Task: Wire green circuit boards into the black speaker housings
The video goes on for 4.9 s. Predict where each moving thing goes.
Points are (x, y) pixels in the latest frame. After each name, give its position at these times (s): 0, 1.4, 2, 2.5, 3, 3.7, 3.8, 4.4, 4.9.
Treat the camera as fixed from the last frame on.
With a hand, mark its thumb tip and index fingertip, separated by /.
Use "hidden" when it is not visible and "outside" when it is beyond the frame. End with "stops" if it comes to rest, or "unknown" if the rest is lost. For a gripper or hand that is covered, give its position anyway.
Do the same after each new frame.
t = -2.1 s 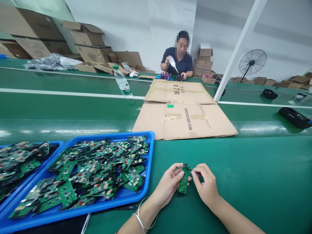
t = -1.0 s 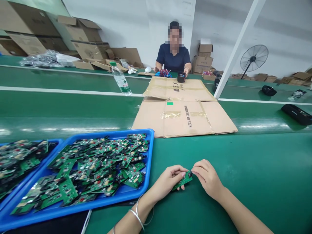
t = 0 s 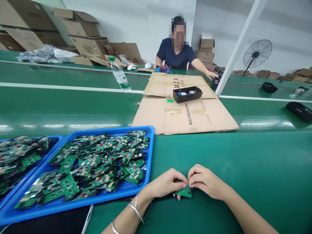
green circuit board: (184, 191) (179, 168) (172, 159) (172, 160) (168, 158) (174, 167) (173, 166) (188, 178) (187, 188)
black speaker housing: (188, 95) (188, 95) (182, 93) (185, 94) (200, 129) (220, 176) stops
left hand: (190, 187)/(189, 194) (180, 159)/(181, 154) (168, 153)/(172, 150) (173, 156)/(172, 152) (169, 152)/(169, 150) (176, 162)/(173, 152) (174, 161)/(173, 151) (191, 188)/(191, 170) (191, 192)/(197, 181)
right hand: (189, 183)/(189, 191) (193, 168)/(189, 170) (185, 107)/(185, 103) (185, 104)/(185, 101) (198, 138)/(199, 143) (187, 189)/(186, 174) (191, 185)/(188, 172) (200, 185)/(195, 194) (202, 181)/(197, 198)

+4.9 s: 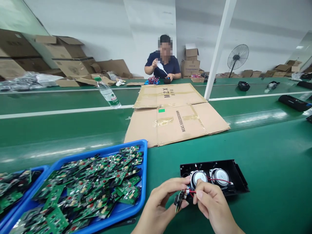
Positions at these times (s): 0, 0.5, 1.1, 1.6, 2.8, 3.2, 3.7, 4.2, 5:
green circuit board: (180, 199) (187, 200) (164, 201) (206, 193) (209, 181) (209, 184) (196, 177) (197, 179) (197, 181)
left hand: (186, 202)/(188, 190) (188, 203)/(196, 196) (168, 215)/(171, 196) (213, 190)/(207, 183) (207, 186)/(216, 177) (207, 185)/(217, 182) (199, 177)/(201, 172) (199, 179)/(201, 175) (198, 181)/(201, 177)
right hand: (195, 189)/(193, 207) (192, 192)/(196, 215) (215, 181)/(214, 177) (219, 169)/(217, 173) (209, 185)/(211, 185) (210, 189)/(209, 188) (206, 184)/(209, 185) (210, 180)/(208, 187) (212, 178)/(208, 186)

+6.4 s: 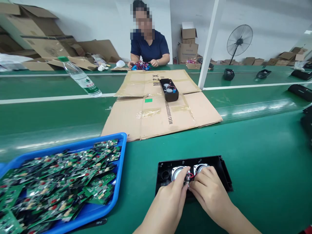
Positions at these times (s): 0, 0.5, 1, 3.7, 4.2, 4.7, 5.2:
green circuit board: (187, 178) (189, 184) (186, 183) hidden hidden hidden hidden
black speaker housing: (169, 90) (169, 90) (169, 90) (173, 175) (174, 188) (174, 203) (174, 203)
green circuit board: hidden hidden hidden hidden (92, 178) (100, 180) (108, 188)
left hand: (183, 185)/(189, 168) (186, 188)/(198, 175) (186, 186)/(194, 176) (159, 227)/(163, 223) (79, 186)/(88, 179) (87, 192)/(93, 199) (108, 188)/(104, 198)
right hand: (193, 182)/(190, 191) (192, 183)/(189, 184) (194, 185)/(191, 175) unknown

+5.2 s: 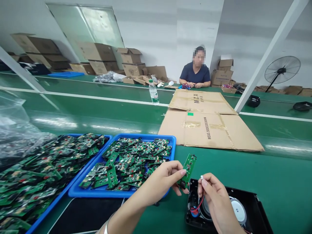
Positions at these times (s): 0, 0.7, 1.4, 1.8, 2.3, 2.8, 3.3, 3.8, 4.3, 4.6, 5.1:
black speaker housing: (227, 208) (227, 208) (227, 208) (227, 208) (226, 207) (221, 210) (221, 208) (230, 205) stops
green circuit board: (187, 171) (188, 188) (195, 191) (196, 195) (186, 191) (213, 230) (211, 201) (210, 200) (211, 202) (211, 201) (215, 205)
left hand: (189, 170)/(183, 178) (187, 190)/(187, 166) (200, 206)/(202, 186) (201, 214)/(203, 188) (192, 204)/(197, 186) outside (217, 205)/(214, 199) (217, 201)/(216, 196) (216, 201)/(215, 195) (216, 202)/(218, 197) (217, 211)/(224, 207)
right hand: (202, 179)/(199, 184) (197, 185)/(198, 197) (198, 187)/(201, 203) (196, 193)/(201, 207) (218, 193)/(209, 191) (237, 231)/outside (242, 225)/(248, 231) (248, 209)/(247, 220) (224, 218)/(228, 226) (221, 214)/(218, 223) (220, 216)/(217, 228)

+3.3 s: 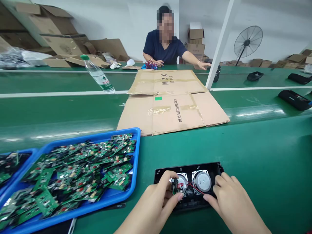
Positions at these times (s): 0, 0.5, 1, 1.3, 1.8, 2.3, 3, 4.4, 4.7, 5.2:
green circuit board: (176, 187) (174, 187) (175, 188) (175, 188) (178, 190) (180, 191) (172, 184) (180, 187) (180, 190) (184, 191)
left hand: (179, 191)/(179, 184) (178, 188)/(179, 182) (177, 188)/(178, 181) (176, 190)/(180, 182) (178, 197)/(186, 190) (177, 190)/(187, 185) (173, 185)/(176, 181) (180, 192)/(184, 188) (179, 192)/(189, 188) (179, 193)/(190, 189)
right hand: (207, 193)/(212, 196) (206, 185)/(208, 191) (182, 204)/(190, 205) (184, 197)/(181, 206) (183, 199)/(181, 210) (185, 197)/(183, 200) (192, 185)/(190, 187) (187, 192)/(187, 206) (185, 196)/(184, 191) (186, 196)/(187, 198)

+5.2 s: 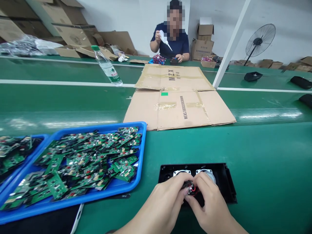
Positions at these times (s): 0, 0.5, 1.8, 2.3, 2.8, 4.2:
black speaker housing: (197, 185) (197, 185) (259, 167) outside outside hidden
green circuit board: (189, 187) (189, 187) (244, 148) outside outside hidden
left hand: (185, 189)/(196, 187) (183, 175)/(170, 182) unknown
right hand: (190, 193)/(191, 195) (190, 215)/(192, 171) (245, 174)/(254, 150) (274, 163)/(280, 153) (185, 176)/(184, 160) (195, 165)/(192, 155)

